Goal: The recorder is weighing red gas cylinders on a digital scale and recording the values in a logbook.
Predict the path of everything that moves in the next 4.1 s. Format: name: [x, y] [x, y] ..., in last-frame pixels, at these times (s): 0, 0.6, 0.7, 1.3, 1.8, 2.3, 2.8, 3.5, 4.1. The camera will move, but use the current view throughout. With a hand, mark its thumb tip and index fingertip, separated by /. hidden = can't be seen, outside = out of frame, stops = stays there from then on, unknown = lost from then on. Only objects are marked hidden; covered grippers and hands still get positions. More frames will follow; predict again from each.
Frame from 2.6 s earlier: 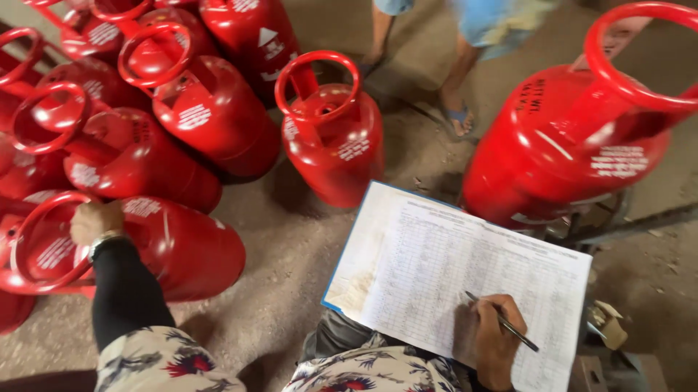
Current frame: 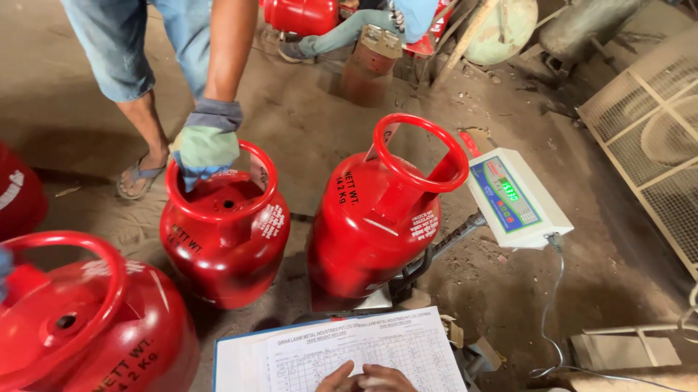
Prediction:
small white chalk piece: hidden [412, 261] [422, 236] [404, 253] hidden hidden hidden hidden hidden
right hand: [370, 377]/[368, 359] [413, 266]/[411, 258] [421, 240]/[419, 236] [412, 248]/[415, 248] outside outside outside outside outside

